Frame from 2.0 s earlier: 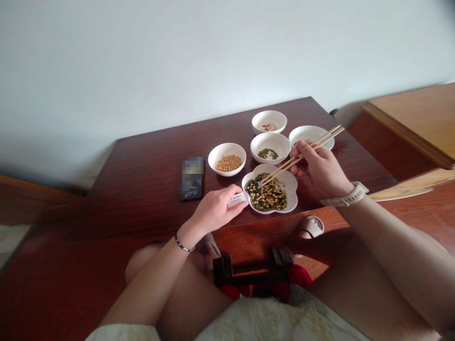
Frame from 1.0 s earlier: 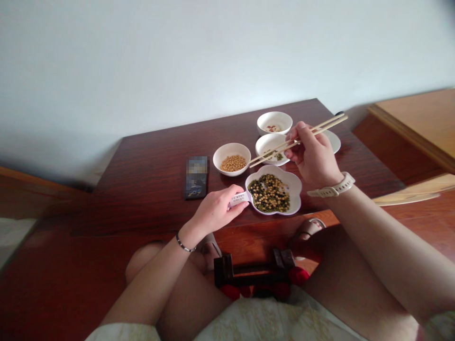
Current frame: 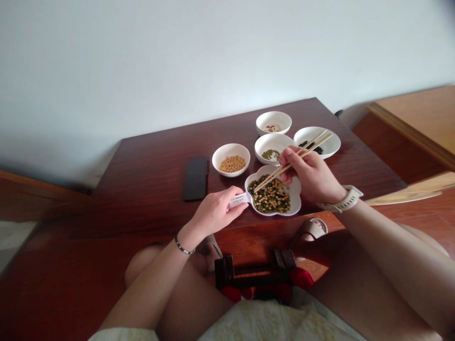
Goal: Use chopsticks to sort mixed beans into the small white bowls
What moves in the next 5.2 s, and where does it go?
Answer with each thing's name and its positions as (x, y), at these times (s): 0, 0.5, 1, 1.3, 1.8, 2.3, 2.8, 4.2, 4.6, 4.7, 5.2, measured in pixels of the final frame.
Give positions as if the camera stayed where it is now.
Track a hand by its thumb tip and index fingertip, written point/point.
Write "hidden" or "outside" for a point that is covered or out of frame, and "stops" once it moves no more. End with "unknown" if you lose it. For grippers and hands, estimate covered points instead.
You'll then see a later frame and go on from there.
pair of wooden chopsticks: (292, 161) (294, 161) (297, 157) (300, 140) (292, 130) (288, 154) stops
right hand: (282, 147)/(283, 167) (282, 146)/(284, 167) (289, 139)/(289, 160) (297, 117)/(293, 140) (288, 106)/(288, 127) (274, 136)/(278, 158) (272, 143)/(275, 163) stops

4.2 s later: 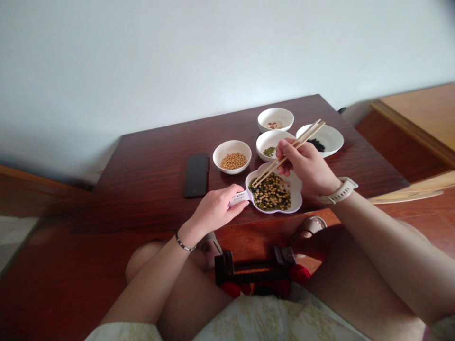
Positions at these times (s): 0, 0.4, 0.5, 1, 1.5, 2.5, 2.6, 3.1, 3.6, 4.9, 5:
pair of wooden chopsticks: (289, 152) (292, 151) (291, 151) (289, 152) (289, 153) (289, 133) (290, 131) (297, 139) (293, 156) (302, 159) (302, 159)
left hand: (243, 202)/(242, 200) (243, 202)/(242, 201) (243, 202)/(242, 201) (243, 203)/(242, 201) (242, 202)/(242, 200) (242, 202)/(241, 201) (243, 203)/(243, 202) (243, 202)/(242, 201) (246, 205)/(246, 197) (244, 214)/(247, 201) (245, 214)/(247, 201)
right hand: (275, 138)/(278, 159) (278, 134)/(281, 156) (278, 134)/(280, 156) (276, 136)/(279, 158) (275, 136)/(279, 158) (288, 108)/(282, 133) (293, 104)/(282, 129) (291, 117)/(289, 139) (281, 139)/(283, 159) (290, 140)/(291, 162) (291, 139)/(291, 161)

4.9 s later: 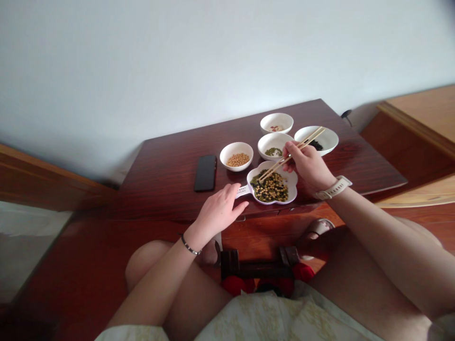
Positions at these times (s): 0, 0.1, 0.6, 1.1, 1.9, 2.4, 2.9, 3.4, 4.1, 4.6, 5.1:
pair of wooden chopsticks: (291, 154) (292, 154) (294, 142) (280, 132) (290, 150) (291, 150) (291, 150) (288, 151) (288, 150) (290, 146) (284, 130)
left hand: (244, 201)/(246, 192) (244, 201)/(247, 192) (244, 194)/(246, 191) stops
right hand: (280, 138)/(284, 157) (281, 138)/(284, 157) (285, 123)/(288, 143) (277, 111)/(275, 132) (279, 135)/(284, 153) (280, 134)/(285, 153) (278, 135)/(284, 154) (276, 136)/(282, 155) (276, 136)/(282, 155) (278, 128)/(283, 148) (283, 108)/(280, 129)

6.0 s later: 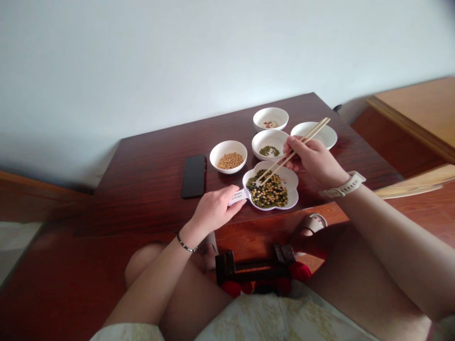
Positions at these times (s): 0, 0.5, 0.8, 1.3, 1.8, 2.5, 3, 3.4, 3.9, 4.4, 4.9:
pair of wooden chopsticks: (293, 152) (295, 152) (296, 151) (298, 150) (287, 150) (283, 152) stops
right hand: (282, 133)/(285, 153) (283, 134)/(286, 154) (284, 134)/(287, 154) (285, 131)/(289, 153) (277, 133)/(278, 154) (271, 139)/(275, 158) (270, 139)/(275, 158) (270, 140)/(275, 159) stops

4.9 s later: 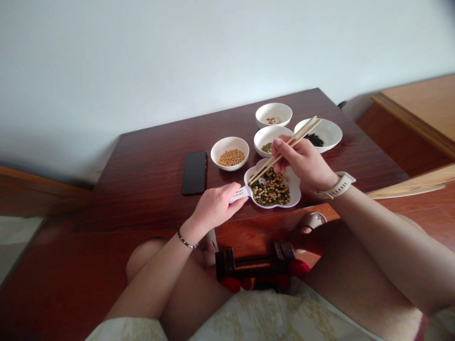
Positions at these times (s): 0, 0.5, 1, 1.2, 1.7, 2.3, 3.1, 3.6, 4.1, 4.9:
pair of wooden chopsticks: (285, 150) (285, 149) (287, 149) (289, 148) (290, 149) (288, 150) (287, 128) (312, 136) (316, 156) (327, 167)
right hand: (270, 139)/(274, 157) (272, 135)/(275, 155) (277, 132)/(277, 152) (279, 131)/(279, 152) (279, 133)/(280, 153) (279, 133)/(279, 154) (282, 102)/(277, 129) (305, 112)/(299, 138) (303, 138)/(305, 158) (315, 146)/(314, 167)

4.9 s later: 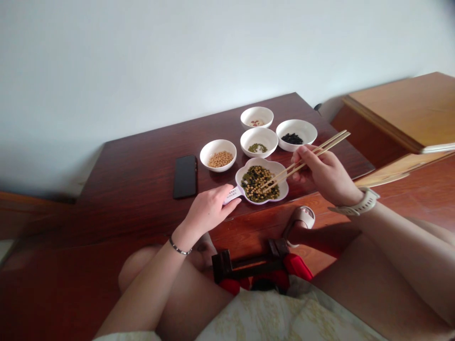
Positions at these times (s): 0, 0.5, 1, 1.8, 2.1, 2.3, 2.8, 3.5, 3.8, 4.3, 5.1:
pair of wooden chopsticks: (304, 162) (311, 167) (299, 169) (294, 173) (293, 174) (292, 175) (298, 172) (305, 155) (318, 123) (326, 125) (315, 122)
right hand: (293, 144)/(294, 163) (294, 152)/(300, 169) (285, 153)/(289, 172) (280, 159)/(284, 177) (281, 159)/(285, 175) (279, 160)/(282, 178) (288, 155)/(289, 173) (297, 136)/(298, 155) (310, 103)/(308, 124) (321, 104)/(317, 123) (307, 101)/(302, 129)

